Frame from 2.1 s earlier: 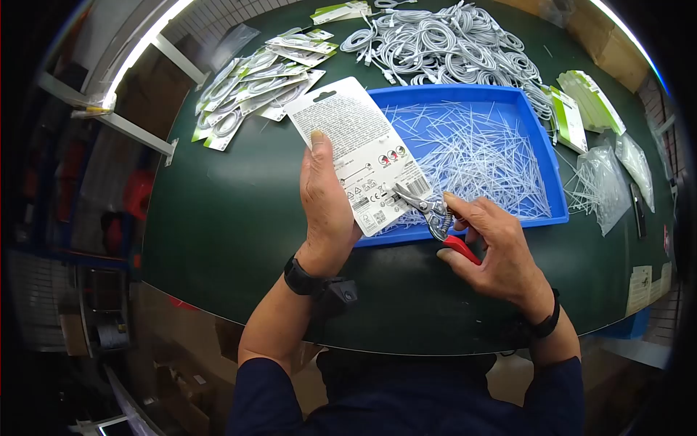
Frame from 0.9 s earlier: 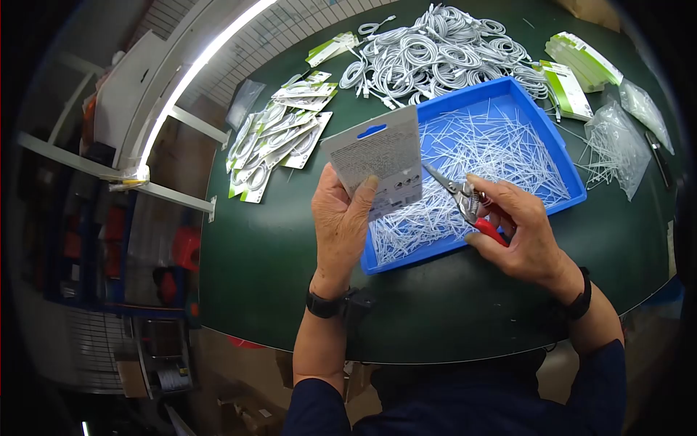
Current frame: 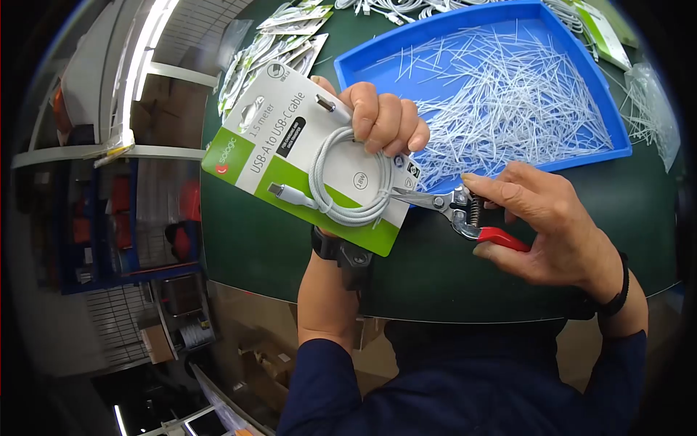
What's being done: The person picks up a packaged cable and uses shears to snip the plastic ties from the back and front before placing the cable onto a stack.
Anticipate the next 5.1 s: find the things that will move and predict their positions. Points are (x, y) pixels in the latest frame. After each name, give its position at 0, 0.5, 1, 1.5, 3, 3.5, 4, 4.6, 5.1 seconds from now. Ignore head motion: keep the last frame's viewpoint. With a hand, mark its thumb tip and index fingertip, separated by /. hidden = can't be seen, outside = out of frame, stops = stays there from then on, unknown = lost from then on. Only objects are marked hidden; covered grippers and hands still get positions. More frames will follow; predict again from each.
red-handled metal shears: (463, 209) (463, 215) (475, 208) (457, 187) (510, 122) (509, 109) (517, 99) (502, 148) (486, 145)
coiled cable on green-white card: (314, 159) (318, 170) (321, 168) (338, 183) hidden hidden hidden hidden hidden
coiled cable on green-white card: hidden hidden hidden hidden hidden hidden (230, 95) (313, 101) (390, 125)
left hand: (319, 77)/(350, 138) (294, 95)/(370, 146) (298, 97)/(366, 138) (317, 114)/(373, 144) (262, 108)/(249, 104) (279, 92)/(272, 71) (226, 113)/(207, 100) (278, 88)/(296, 73) (357, 114)/(373, 91)
right hand: (488, 246)/(469, 185) (492, 245)/(469, 190) (513, 229)/(480, 181) (438, 227)/(449, 189) (497, 163)/(509, 129) (501, 147)/(496, 89) (512, 141)/(513, 68) (510, 193)/(498, 108) (495, 189)/(492, 109)

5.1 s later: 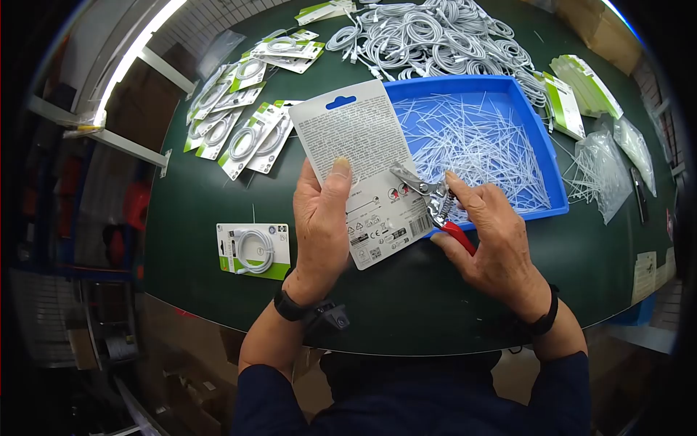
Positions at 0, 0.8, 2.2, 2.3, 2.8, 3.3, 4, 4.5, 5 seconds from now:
red-handled metal shears: (438, 202) (452, 210) (437, 224) (435, 224) (435, 224) (494, 184) (418, 260) (416, 268) (438, 238)
coiled cable on green-white card: (363, 174) (384, 176) (352, 160) (356, 162) (365, 165) (396, 135) (294, 200) (302, 216) (305, 220)
left hand: (339, 160)/(354, 142) (360, 150)/(378, 137) (309, 137)/(339, 124) (316, 140)/(346, 125) (321, 146)/(354, 128) (382, 151)/(375, 122) (296, 119)/(326, 180) (279, 136)/(332, 197) (276, 144)/(329, 193)
right hand: (440, 239)/(449, 173) (452, 244)/(463, 186) (447, 255)/(445, 199) (446, 256)/(444, 200) (444, 256)/(446, 204) (483, 218)/(502, 153) (440, 289)/(425, 235) (432, 298)/(421, 246) (441, 264)/(438, 219)

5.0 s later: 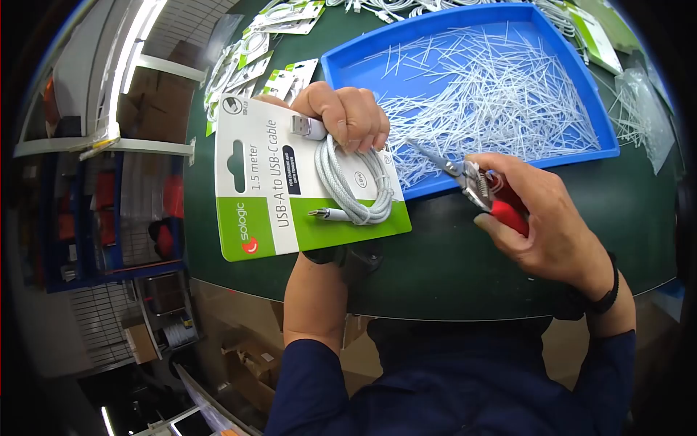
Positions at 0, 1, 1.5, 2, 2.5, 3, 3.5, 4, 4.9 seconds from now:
red-handled metal shears: (476, 184) (528, 139) (520, 113) (521, 117) (489, 147) (488, 140) (485, 144) (466, 168) (495, 140)
coiled cable on green-white card: (308, 179) (240, 241) hidden hidden hidden hidden hidden hidden hidden
coiled cable on green-white card: (282, 220) (282, 220) (282, 220) (284, 208) (254, 172) (387, 112) (403, 122) (404, 120) (431, 137)
left hand: (260, 103)/(332, 144) (177, 186)/(232, 205) (205, 325)/(217, 316) (293, 233)/(278, 199) (232, 172)/(246, 153) (344, 92)/(360, 68) (377, 107)/(379, 75) (356, 91)/(382, 68) (384, 97)/(414, 77)
right hand: (484, 217)/(473, 161) (493, 163)/(499, 133) (503, 136)/(502, 101) (506, 142)/(502, 92) (493, 203)/(487, 111) (497, 186)/(501, 105) (488, 185)/(497, 113) (476, 212)/(473, 138) (499, 186)/(500, 111)

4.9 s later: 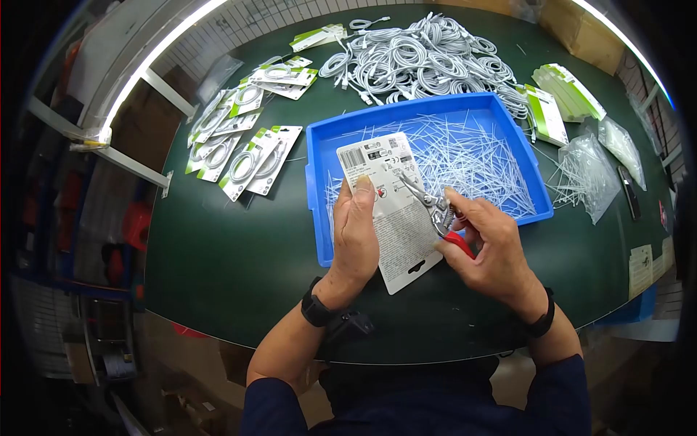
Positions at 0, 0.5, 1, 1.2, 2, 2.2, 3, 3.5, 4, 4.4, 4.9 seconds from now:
red-handled metal shears: (440, 214) (445, 210) (462, 193) (475, 189) (406, 253) (408, 253) (483, 202) (493, 200) (485, 217) (567, 262) (478, 182)
coiled cable on green-white card: (392, 210) (406, 225) (389, 202) (353, 203) (338, 245) (339, 244) (409, 264) (422, 246) (418, 254) (322, 246) (205, 348)
left hand: (362, 177)/(385, 163) (394, 187)/(414, 177) (374, 172)/(384, 157) (316, 145)/(353, 151) (346, 167)/(371, 214) (348, 168)/(371, 215) (433, 199)/(435, 223) (410, 180)/(406, 202) (412, 205)/(396, 216) (274, 216)/(274, 234) (173, 345)/(191, 340)
right hand: (441, 248)/(447, 191) (445, 240)/(453, 188) (459, 225)/(471, 170) (463, 224)/(476, 166) (422, 292)/(418, 229) (424, 288)/(422, 227) (442, 242)/(457, 212) (448, 246)/(456, 212) (448, 277)/(447, 244) (512, 343)/(528, 288) (455, 215)/(455, 190)

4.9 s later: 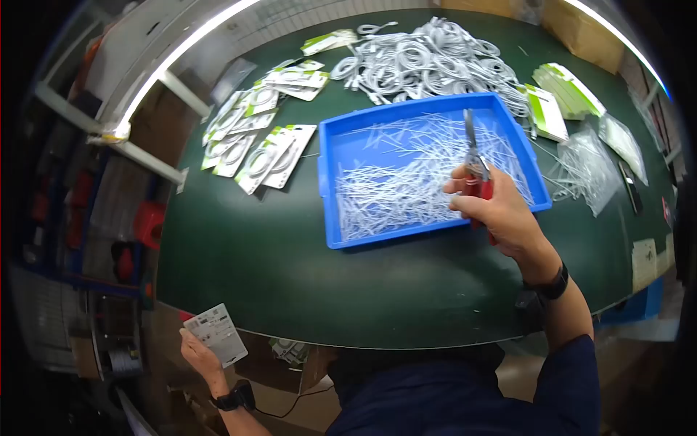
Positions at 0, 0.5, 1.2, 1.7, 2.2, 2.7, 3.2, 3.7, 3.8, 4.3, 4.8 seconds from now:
red-handled metal shears: (476, 169) (461, 179) (467, 185) (442, 198) (439, 200) (437, 212) (431, 219) stops
coiled cable on green-white card: (264, 159) (264, 159) (229, 131) (361, 169) (379, 177) (388, 180) (387, 178) (394, 178) (395, 179) (356, 169) (362, 177)
left hand: (184, 330)/(203, 326) (214, 229)/(213, 225) (234, 145)/(225, 142) (344, 157)/(354, 143) (365, 166)/(373, 147) (370, 162)/(383, 150) (367, 160)/(384, 149) (377, 162)/(391, 150) (378, 161)/(393, 149) (320, 152)/(346, 141) (328, 164)/(355, 149)
right hand: (456, 199)/(456, 178) (451, 206)/(447, 172) (460, 218)/(462, 161) (444, 234)/(450, 175) (441, 230)/(449, 175) (443, 245)/(443, 192) (438, 252)/(435, 196) (438, 246)/(434, 195) (439, 244)/(436, 196) (441, 246)/(437, 196) (438, 250)/(436, 202)

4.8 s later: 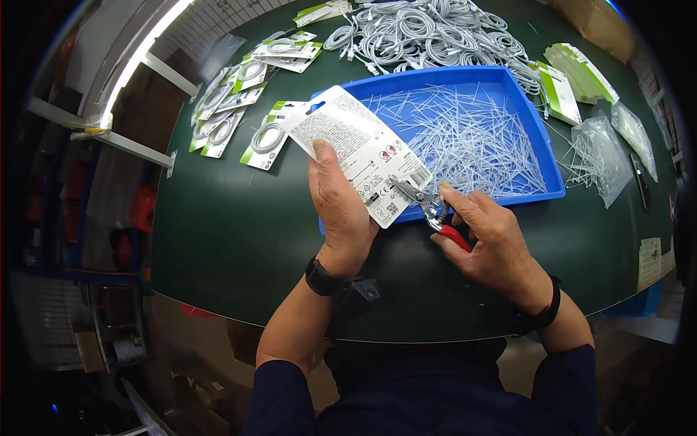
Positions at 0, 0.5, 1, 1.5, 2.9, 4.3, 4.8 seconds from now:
red-handled metal shears: (433, 209) (450, 191) (427, 218) (411, 252) (455, 210) (480, 165) (447, 181)
coiled cable on green-white card: (356, 156) (356, 134) (283, 176) (292, 189) (235, 222) hidden hidden
coiled cable on green-white card: (271, 135) (271, 135) (271, 135) (271, 135) (271, 135) (264, 118) (342, 141)
left hand: (316, 142)/(348, 123) (346, 126)/(349, 110) (281, 118)/(311, 156) (296, 115)/(330, 179) (192, 170)/(239, 199) (267, 139)/(251, 128) (314, 125)/(329, 106)
right hand: (442, 239)/(442, 187) (453, 226)/(458, 168) (439, 253)/(432, 192) (430, 283)/(416, 228) (423, 237)/(433, 210) (473, 199)/(478, 137) (448, 222)/(458, 154)

